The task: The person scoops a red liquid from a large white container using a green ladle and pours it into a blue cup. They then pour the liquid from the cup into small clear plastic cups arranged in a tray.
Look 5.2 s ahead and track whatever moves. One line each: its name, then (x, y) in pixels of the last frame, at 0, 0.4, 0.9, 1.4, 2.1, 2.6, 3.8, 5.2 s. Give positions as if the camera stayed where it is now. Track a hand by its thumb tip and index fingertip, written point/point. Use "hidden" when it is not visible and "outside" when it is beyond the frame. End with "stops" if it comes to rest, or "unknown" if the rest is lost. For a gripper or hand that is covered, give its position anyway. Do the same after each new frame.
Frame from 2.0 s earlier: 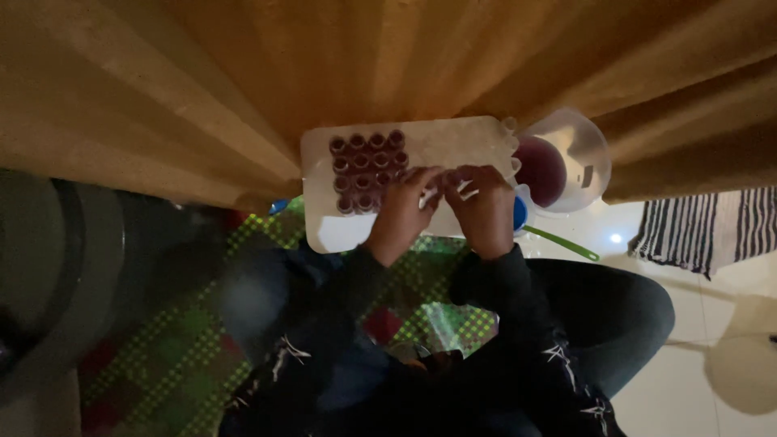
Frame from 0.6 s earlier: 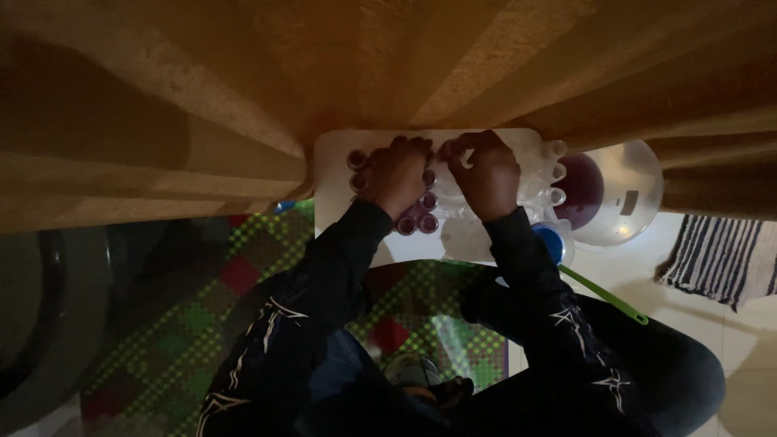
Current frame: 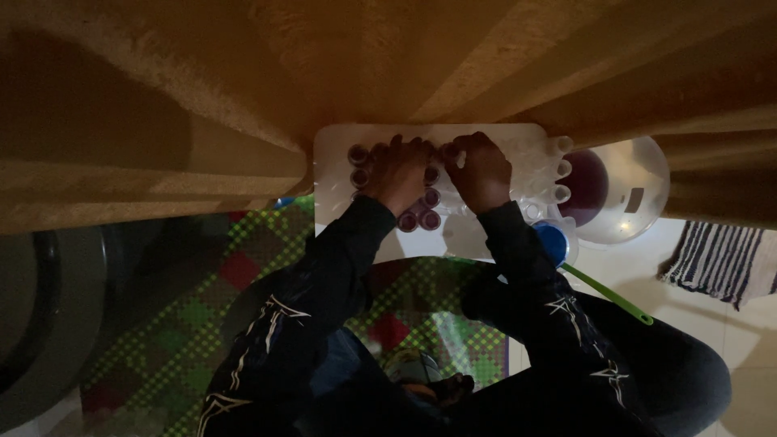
small clear plastic bottle: hidden hidden hidden hidden hidden hidden (549, 217) (518, 241)
green plastic ladle: (595, 285) (595, 285) (595, 285) (595, 285) (595, 285) (595, 285) (595, 285) (580, 307)
left hand: (426, 178)/(431, 149) (430, 171)/(430, 157) (426, 171)/(426, 166) (432, 168)/(431, 165) (428, 172)/(431, 161) (436, 166)/(432, 148) (546, 238)/(557, 206) (509, 267)/(529, 233)
right hand: (451, 150)/(454, 158) (447, 155)/(449, 159) (452, 154)/(449, 151) (451, 157)/(451, 148) (452, 158)/(448, 155) (471, 160)/(472, 143) (555, 225)/(569, 208) (576, 282)/(567, 282)

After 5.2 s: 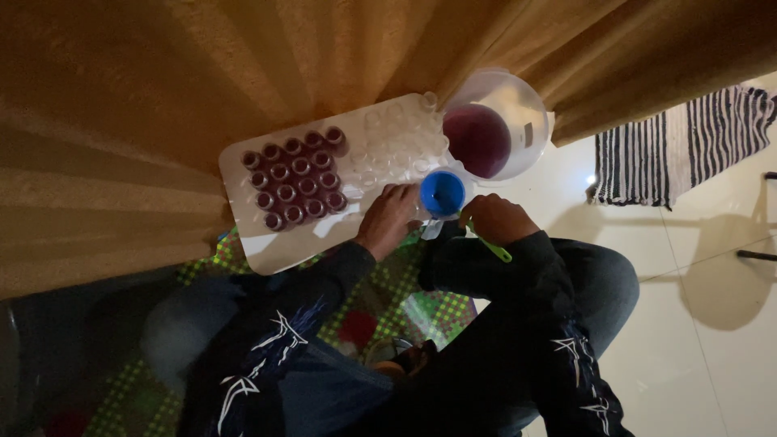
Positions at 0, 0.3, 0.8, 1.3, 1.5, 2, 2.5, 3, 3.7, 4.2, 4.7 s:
blue plastic funnel: (442, 193) (443, 191) (444, 183) (441, 183) (445, 179) (445, 196) (452, 197) (410, 188) (412, 208) stops
green plastic ladle: (481, 238) (469, 232) (462, 202) (473, 189) (472, 188) (482, 192) (487, 190) (486, 184) (499, 181) (468, 195) (465, 200)
left hand: (417, 224)/(421, 187) (430, 226)/(439, 192) (436, 219)/(434, 210) (438, 214)/(439, 201) (437, 218)/(443, 189) (456, 220)/(454, 205) (461, 223)/(460, 200) (417, 225)/(415, 182) (411, 236)/(418, 180) (408, 238)/(405, 159) (410, 239)/(409, 169)
right hand: (471, 217)/(467, 221) (474, 217)/(455, 226) (460, 203)/(452, 206) (470, 189)/(467, 187) (474, 189)/(467, 186) (484, 191)/(479, 189) (496, 193)/(486, 187) (499, 191)/(492, 185) (510, 188)/(503, 184) (475, 204)/(468, 205) (468, 219)/(458, 216)

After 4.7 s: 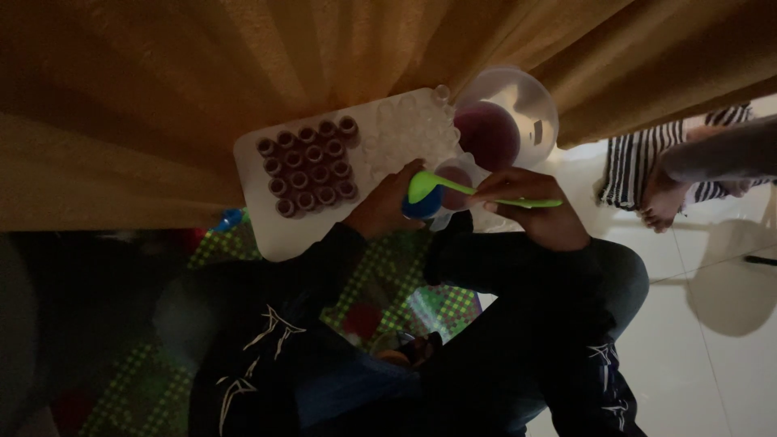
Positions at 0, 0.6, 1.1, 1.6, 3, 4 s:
green plastic ladle: (476, 193) (482, 174) (463, 182) (465, 179) (445, 194) (482, 167)
left hand: (420, 230)/(421, 161) (427, 227)/(429, 169) (428, 227)/(430, 174) (434, 231)/(428, 168) (426, 221)/(416, 167) (430, 220)/(419, 163)
right hand: (481, 207)/(471, 203) (482, 175)/(481, 176) (465, 177)/(465, 182) (474, 171)/(470, 180) (441, 194)/(434, 193) (482, 163)/(485, 174)

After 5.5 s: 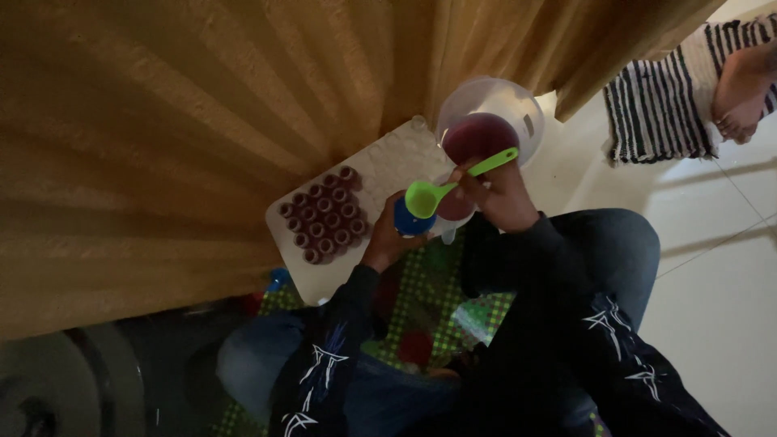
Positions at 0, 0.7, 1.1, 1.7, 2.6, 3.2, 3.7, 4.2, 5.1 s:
green plastic ladle: (455, 182) (430, 205) (430, 206) (452, 186) (454, 185) (470, 168) (432, 199) (432, 201) (454, 195)
left hand: (433, 237)/(407, 191) (433, 237)/(408, 193) (429, 232)/(405, 189) (431, 215)/(397, 181) (429, 235)/(404, 188) (423, 229)/(402, 188) (429, 232)/(403, 188) (422, 223)/(400, 186) (426, 231)/(405, 187)
right hand: (457, 167)/(451, 176) (426, 206)/(423, 205) (427, 213)/(418, 210) (451, 188)/(451, 179) (449, 185)/(463, 191) (474, 159)/(467, 170) (426, 193)/(421, 200) (427, 203)/(416, 206) (461, 195)/(458, 199)

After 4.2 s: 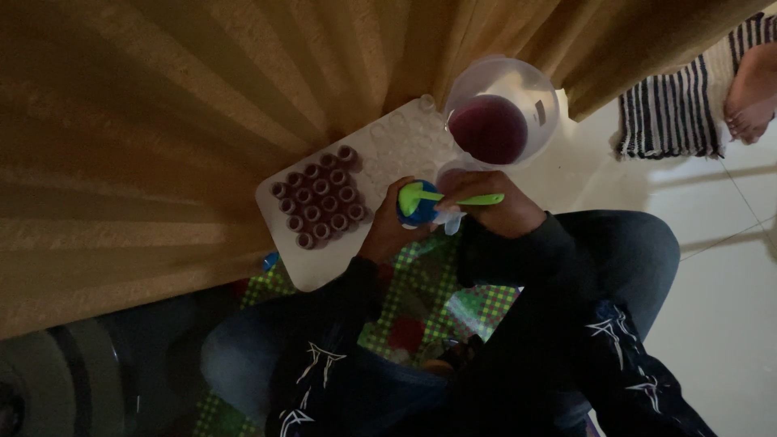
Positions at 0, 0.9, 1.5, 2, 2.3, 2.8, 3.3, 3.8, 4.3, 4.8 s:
green plastic ladle: (446, 198) (462, 188) (466, 180) (491, 160) (480, 164) (441, 193) (438, 201) (471, 167) (462, 179) (454, 189)
left hand: (428, 217)/(406, 175) (432, 226)/(411, 176) (434, 227)/(411, 176) stops
right hand: (440, 200)/(428, 203) (470, 187)/(466, 191) (464, 169)/(468, 183) (491, 140)/(496, 174) (486, 148)/(482, 172) (437, 189)/(431, 192) (437, 206)/(428, 203) (468, 169)/(461, 169) (466, 175)/(466, 175) (433, 183)/(453, 194)

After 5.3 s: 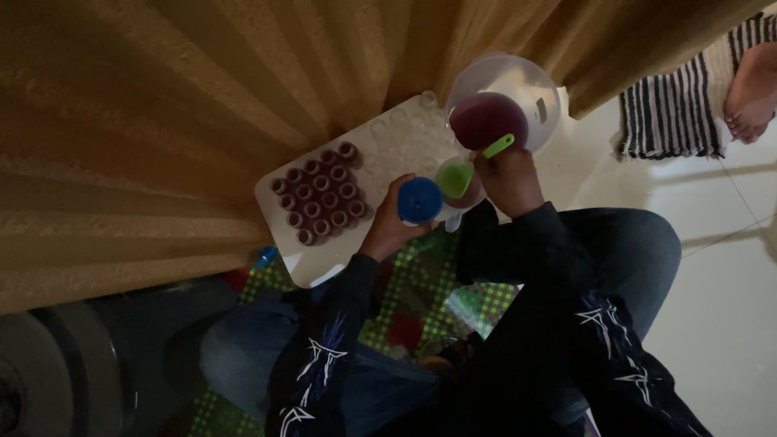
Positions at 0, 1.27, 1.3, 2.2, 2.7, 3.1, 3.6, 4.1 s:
green plastic ladle: (472, 164) (438, 191) (438, 191) (440, 196) (475, 164) (461, 179) (456, 187) (479, 165)
right hand: (474, 148)/(488, 173) (431, 180)/(437, 189) (430, 180)/(437, 189) (437, 204)/(428, 204) (474, 169)/(467, 170) (461, 181)/(456, 179) (456, 186)/(457, 190) (477, 151)/(478, 174)

